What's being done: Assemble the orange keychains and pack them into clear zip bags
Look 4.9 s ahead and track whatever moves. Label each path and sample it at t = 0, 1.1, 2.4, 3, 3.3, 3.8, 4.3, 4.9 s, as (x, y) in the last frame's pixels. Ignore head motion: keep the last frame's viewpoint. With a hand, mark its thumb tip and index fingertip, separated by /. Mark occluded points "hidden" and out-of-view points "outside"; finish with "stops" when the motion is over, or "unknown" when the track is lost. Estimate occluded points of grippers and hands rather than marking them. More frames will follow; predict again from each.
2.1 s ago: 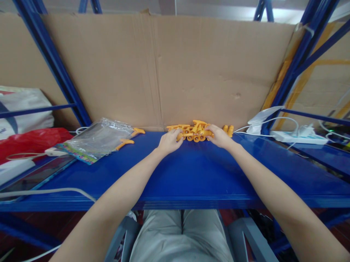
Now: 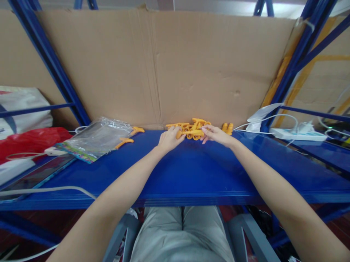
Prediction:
left hand: (183, 135)/(181, 130) (185, 135)/(182, 131) (183, 132)/(181, 131) (184, 133)/(181, 131) (184, 132)/(181, 131) (188, 131)/(186, 133) (190, 132)/(187, 131) (183, 130)/(182, 131)
right hand: (199, 129)/(199, 131) (200, 124)/(201, 138) (198, 128)/(200, 138) (197, 129)/(202, 137) (198, 126)/(203, 138) (200, 124)/(201, 131) (201, 124)/(203, 134) (196, 130)/(196, 131)

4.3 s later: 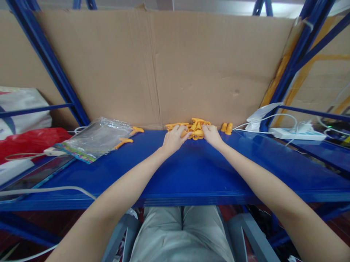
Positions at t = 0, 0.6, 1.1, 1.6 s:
orange T-handle corkscrew: (185, 134) (180, 132) (191, 111) (187, 119)
orange plastic sleeve: (197, 133) (194, 131) (203, 114) (191, 122)
left hand: (190, 132)/(186, 131) (182, 130)/(181, 131) (157, 128)/(156, 122) (148, 141)/(145, 136)
right hand: (201, 124)/(202, 134) (195, 129)/(195, 131) (199, 115)/(202, 111) (190, 126)/(186, 121)

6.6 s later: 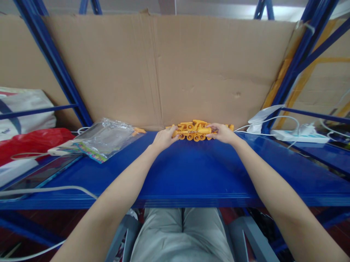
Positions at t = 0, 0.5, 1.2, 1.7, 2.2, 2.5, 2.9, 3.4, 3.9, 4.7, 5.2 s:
orange plastic sleeve: (205, 131) (200, 133) (198, 134) stops
left hand: (177, 135)/(177, 130) (180, 137)/(180, 132) (183, 136)/(181, 131) stops
right hand: (206, 135)/(203, 128) (201, 138)/(198, 131) (200, 131)/(199, 131) (200, 128)/(202, 138) (198, 130)/(201, 135) (200, 125)/(201, 139) (198, 130)/(201, 137) (198, 135)/(199, 132) (199, 125)/(201, 138) (198, 125)/(201, 138) (197, 133)/(201, 136)

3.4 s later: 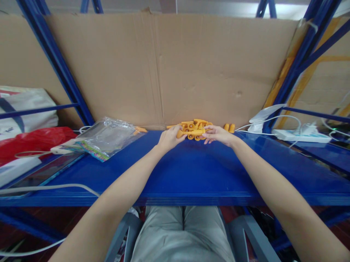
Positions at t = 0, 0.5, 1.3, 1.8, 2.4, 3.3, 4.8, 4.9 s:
orange T-handle corkscrew: (181, 134) (182, 133) (182, 133) (182, 133) (183, 134) (191, 141) (185, 119) (184, 119)
orange plastic sleeve: (197, 132) (198, 132) (198, 133) (197, 133) (199, 132) (202, 132) (187, 124) (186, 123)
orange T-handle corkscrew: (141, 130) (141, 130) (141, 130) (141, 130) (141, 130) (141, 130) (158, 134) (158, 134)
left hand: (184, 135)/(181, 130) (184, 135)/(181, 130) (185, 135)/(181, 130) (185, 135)/(181, 130) (186, 136)/(183, 128) (146, 136)/(137, 132) (154, 139)/(154, 140) (154, 139)/(154, 140)
right hand: (199, 134)/(200, 131) (200, 124)/(201, 137) (199, 125)/(202, 137) (197, 132)/(202, 136) (199, 127)/(200, 133) (202, 126)/(204, 129) (183, 125)/(182, 120) (183, 126)/(183, 122)

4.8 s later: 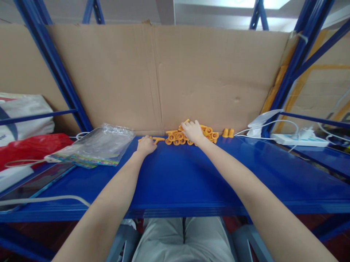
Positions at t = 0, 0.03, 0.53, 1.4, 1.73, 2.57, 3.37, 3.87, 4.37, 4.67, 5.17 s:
orange T-handle corkscrew: (158, 140) (158, 140) (158, 141) (157, 141) (157, 142) (158, 142) (159, 146) (159, 138) (177, 139) (176, 140) (180, 142)
orange plastic sleeve: (231, 133) (231, 133) (231, 133) (228, 133) (227, 133) (230, 141) (227, 136) (225, 134) (202, 138) (202, 139) (197, 140)
left hand: (154, 144)/(153, 145) (154, 144)/(153, 146) (156, 145)/(155, 147) (155, 145)/(160, 142) (155, 145)/(160, 142) (155, 144)/(160, 143) (152, 147)/(158, 144) (152, 141)/(155, 135) (173, 140)/(175, 135) (174, 141)/(176, 137) (182, 143)/(180, 138)
right hand: (183, 130)/(182, 126) (183, 131)/(182, 127) (213, 121)/(212, 121) (225, 133)/(226, 128) (227, 133)/(227, 129) (229, 132)/(226, 131) unknown

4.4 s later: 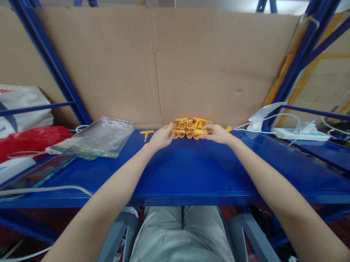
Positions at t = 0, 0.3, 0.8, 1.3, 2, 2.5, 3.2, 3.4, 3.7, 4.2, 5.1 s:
orange T-handle corkscrew: (176, 132) (174, 133) (178, 135) (177, 133) (178, 133) (177, 134) (178, 133) (179, 132) (193, 118) (195, 113) (196, 117)
orange T-handle corkscrew: (147, 134) (147, 134) (147, 134) (147, 134) (147, 134) (147, 134) (147, 134) (147, 134) (147, 134) (151, 132) (156, 139)
orange plastic sleeve: (201, 132) (201, 133) (196, 134) (195, 133) (195, 133) (194, 132) (194, 133) (197, 131) (208, 118) (198, 118) (197, 124)
left hand: (172, 134)/(174, 129) (173, 135)/(175, 130) (181, 136)/(179, 132) (180, 134)/(178, 130) (181, 135)/(178, 130) (181, 135)/(177, 131) (182, 135)/(178, 131) (181, 135)/(180, 126) (159, 130)/(158, 124) (152, 136)/(152, 137) (155, 137)/(156, 138)
right hand: (199, 136)/(199, 132) (199, 137)/(199, 133) (196, 138)/(195, 130) (196, 130)/(199, 137) (196, 125)/(199, 139) (195, 137)/(196, 132) (195, 126)/(198, 138) (198, 124)/(198, 131) (210, 113)/(211, 117) (195, 118)/(198, 114) (227, 133)/(223, 128)

